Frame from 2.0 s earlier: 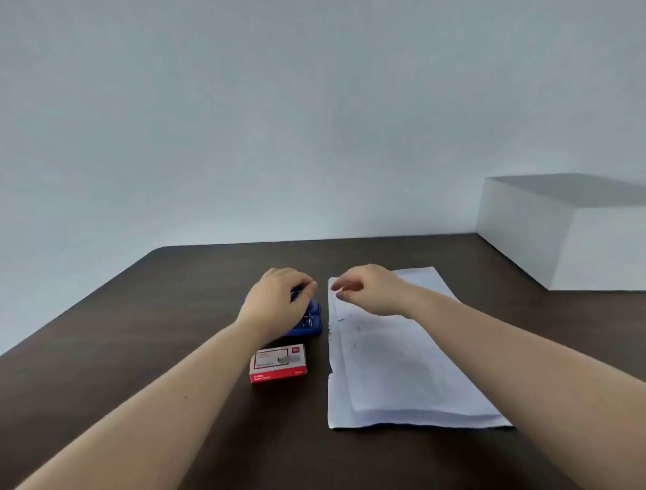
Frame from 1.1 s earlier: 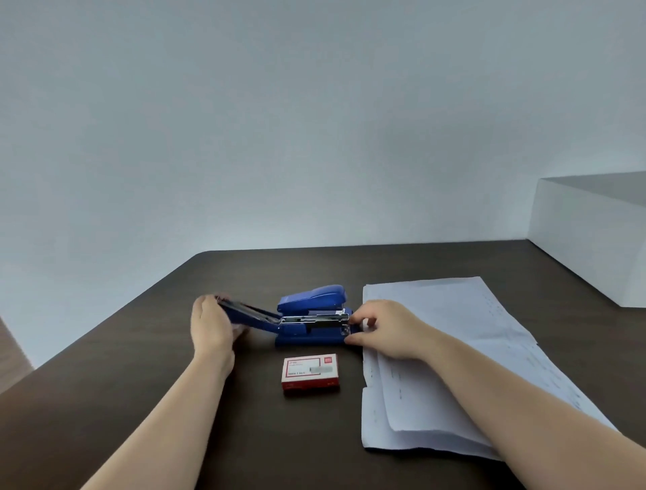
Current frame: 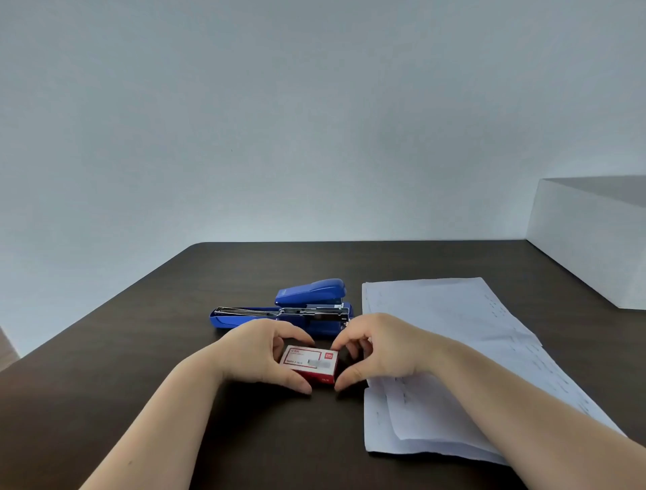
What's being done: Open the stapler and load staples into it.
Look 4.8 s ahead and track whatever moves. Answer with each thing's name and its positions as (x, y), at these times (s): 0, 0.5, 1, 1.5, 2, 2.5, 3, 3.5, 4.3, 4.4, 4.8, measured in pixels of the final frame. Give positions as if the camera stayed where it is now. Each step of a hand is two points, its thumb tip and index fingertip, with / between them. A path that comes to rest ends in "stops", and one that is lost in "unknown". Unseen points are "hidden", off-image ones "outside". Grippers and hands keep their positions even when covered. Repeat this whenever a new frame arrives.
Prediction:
red and white staple box: (309, 364) (316, 350) stops
strip of staples: hidden hidden hidden hidden hidden hidden hidden (338, 348) (338, 340) (336, 343) (336, 317)
left hand: (314, 386)/(319, 346) (321, 367)/(314, 343) (306, 370)/(298, 346) (306, 367)/(301, 343) (307, 367)/(302, 343) (308, 369)/(304, 340) (308, 365)/(305, 339) stops
right hand: (329, 382)/(323, 352) (328, 366)/(319, 342) (354, 365)/(353, 345) (342, 341)/(338, 345) (339, 347)/(332, 346) (339, 341)/(335, 337) (342, 347)/(329, 345) (341, 334)/(339, 343) (339, 329)/(339, 335) (338, 330)/(340, 339) (343, 310)/(342, 319)

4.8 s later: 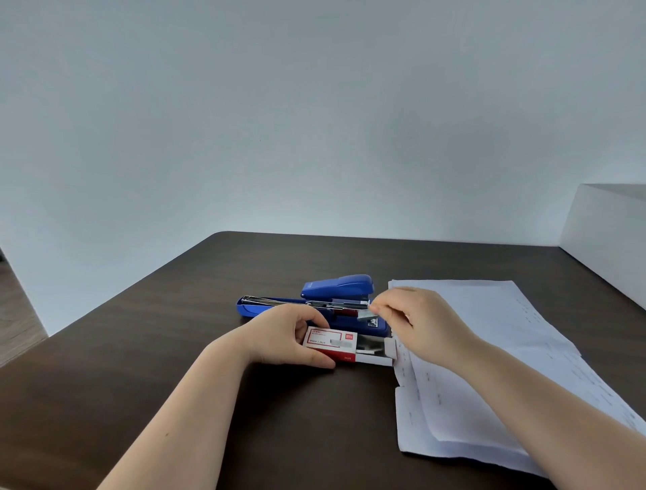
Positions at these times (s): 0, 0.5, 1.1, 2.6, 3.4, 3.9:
strip of staples: (366, 313) (358, 284) (353, 292) (354, 303) (356, 305) hidden
left hand: (336, 361)/(333, 329) (353, 277)/(359, 280) (305, 274)/(306, 273) (296, 289)/(296, 299) (297, 290)/(296, 301) (308, 307)/(299, 303)
right hand: (375, 306)/(372, 316) (364, 283)/(353, 284) (362, 287)/(352, 283) (361, 307)/(350, 298) (366, 303)/(353, 297) (354, 318)/(339, 302)

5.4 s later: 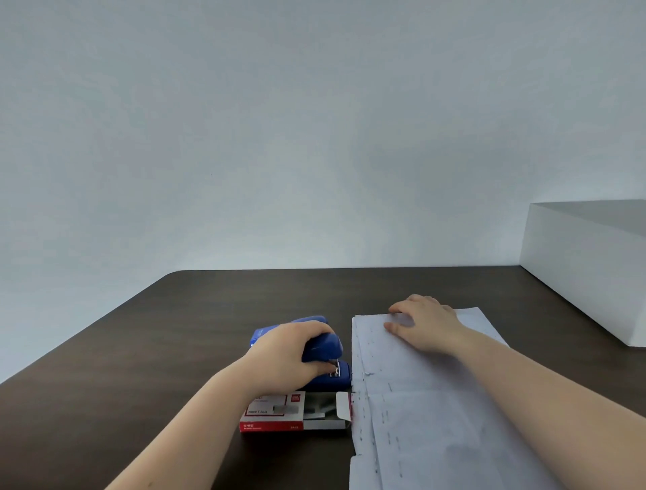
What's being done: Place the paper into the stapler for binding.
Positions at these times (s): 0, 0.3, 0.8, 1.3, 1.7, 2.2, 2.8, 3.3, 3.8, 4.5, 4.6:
blue stapler: (316, 362) (323, 352) (350, 363) (345, 364) (350, 367) (356, 379) (355, 381) (363, 398) stops
white paper sheets: (444, 404) (450, 397) (465, 401) (452, 398) (452, 399) (450, 401) (448, 401) (469, 399) (517, 403) (465, 421) (482, 392)
left hand: (336, 364)/(339, 341) (348, 344)/(346, 327) (377, 362)/(375, 340) (372, 313)/(370, 338) (380, 302)/(381, 308) (395, 323)/(387, 299) (393, 327)/(394, 303) (385, 274)/(396, 274) (411, 316)/(404, 318) (383, 236)/(387, 247) (400, 214)/(408, 240)
right hand: (387, 320)/(390, 308) (404, 292)/(399, 299) (413, 309)/(407, 315) (405, 303)/(396, 308) (401, 308)/(393, 313) (401, 312)/(394, 318) (399, 313)/(393, 319) (431, 298)/(423, 304) (452, 267)/(444, 273) (381, 316)/(370, 277) (410, 324)/(389, 288)

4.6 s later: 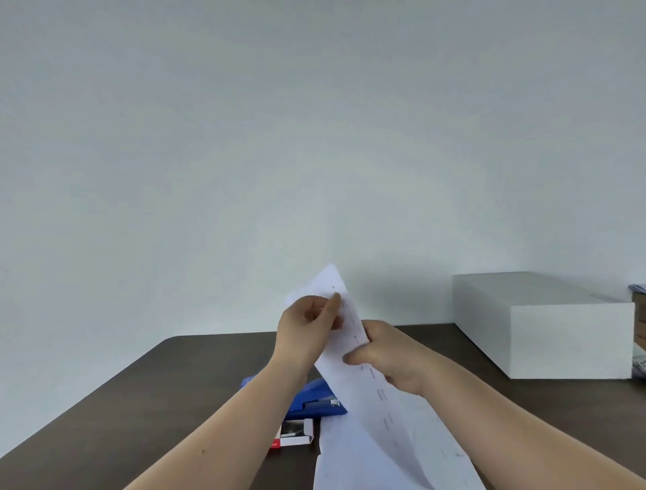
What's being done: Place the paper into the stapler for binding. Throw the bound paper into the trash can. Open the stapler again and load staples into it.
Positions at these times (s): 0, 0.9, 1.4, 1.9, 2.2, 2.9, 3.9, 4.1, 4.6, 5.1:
blue stapler: (311, 400) (311, 400) (311, 400) (311, 400) (311, 400) hidden (340, 408) (317, 396) (330, 365) (315, 374)
white paper sheets: (363, 384) (377, 364) (495, 473) outside outside outside hidden hidden hidden hidden
left hand: (330, 296)/(336, 310) (329, 324)/(326, 331) (440, 322)/(411, 296) outside outside outside (342, 401)/(345, 379) (308, 394)/(313, 382) (333, 363)/(324, 357) (307, 351)/(309, 340)
right hand: (339, 357)/(331, 338) (414, 330)/(409, 319) (464, 445)/(445, 332) outside outside outside (388, 436)/(391, 443) (366, 399)/(363, 398) (362, 372)/(371, 382) (368, 375)/(373, 382)

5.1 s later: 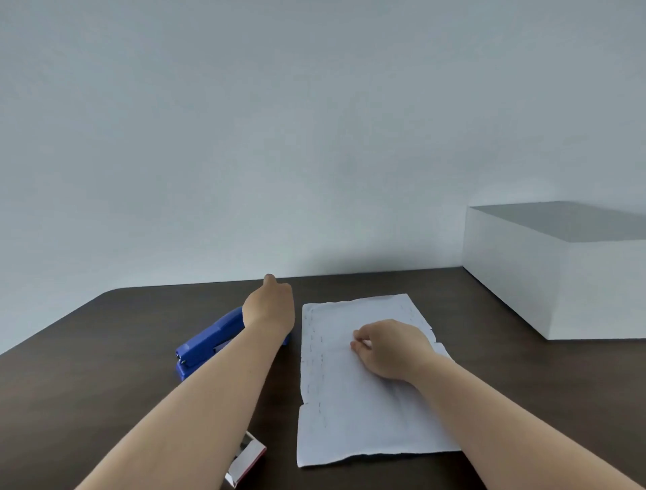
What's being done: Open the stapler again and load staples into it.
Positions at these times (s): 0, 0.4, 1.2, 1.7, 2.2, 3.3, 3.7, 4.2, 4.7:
blue stapler: (285, 336) (283, 317) (275, 298) stops
blue stapler: (209, 343) (209, 343) (248, 347) (265, 370) (235, 384) (197, 399) stops
red and white staple box: (243, 458) (243, 458) (243, 458) (243, 458) (243, 458) (215, 441) (203, 448) (206, 446) (216, 440)
strip of staples: hidden hidden hidden hidden hidden hidden hidden (229, 436) (262, 354)
left hand: (274, 307)/(278, 292) (273, 293)/(277, 289) (271, 323)/(258, 317) (304, 357)/(293, 346) (207, 295)/(212, 289) (215, 435)/(229, 402) (210, 464)/(226, 415) (218, 463)/(224, 424) (220, 427)/(233, 401)
right hand: (355, 338)/(361, 344) (353, 337)/(355, 338) (358, 343)/(358, 342) (281, 384)/(300, 378) (280, 383)/(296, 374) (266, 374)/(266, 359) (223, 439)/(222, 436) (227, 435)/(228, 436) (271, 353)/(260, 346)

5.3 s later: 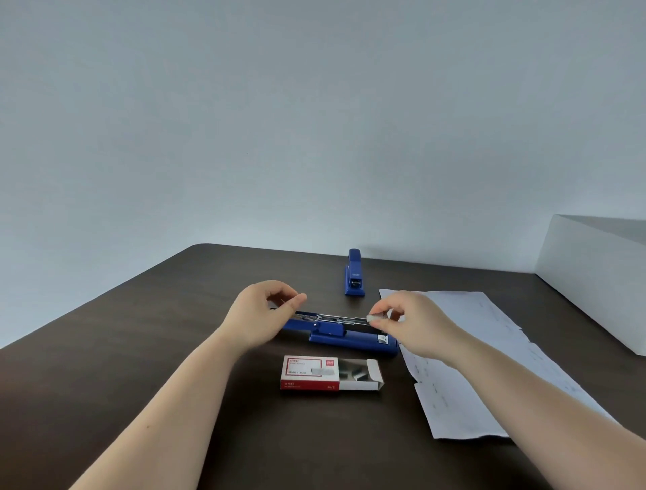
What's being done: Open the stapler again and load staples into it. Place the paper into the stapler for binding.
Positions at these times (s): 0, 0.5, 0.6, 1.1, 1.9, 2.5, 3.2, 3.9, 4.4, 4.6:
blue stapler: (335, 331) (332, 332) (333, 331) (334, 329) (358, 320) (369, 327) (363, 327) stops
white paper sheets: (479, 354) (479, 354) (479, 354) (479, 354) (479, 354) (472, 357) (459, 356) (477, 393) (462, 379) (462, 380)
left hand: (303, 295)/(303, 298) (308, 304)/(306, 308) (307, 304)/(306, 307) (295, 331)/(283, 312) (376, 300)/(370, 277) (383, 314)/(387, 302) (376, 315)/(378, 299) (369, 313)/(370, 298) (374, 312)/(379, 300) (380, 280)/(374, 300)
right hand: (369, 314)/(366, 309) (365, 318)/(358, 313) (366, 320)/(359, 314) (359, 337)/(353, 324) (397, 289)/(383, 311) (465, 313)/(491, 309) (475, 316)/(482, 297) (482, 326)/(473, 307) (476, 315)/(472, 296) (475, 317)/(471, 300)

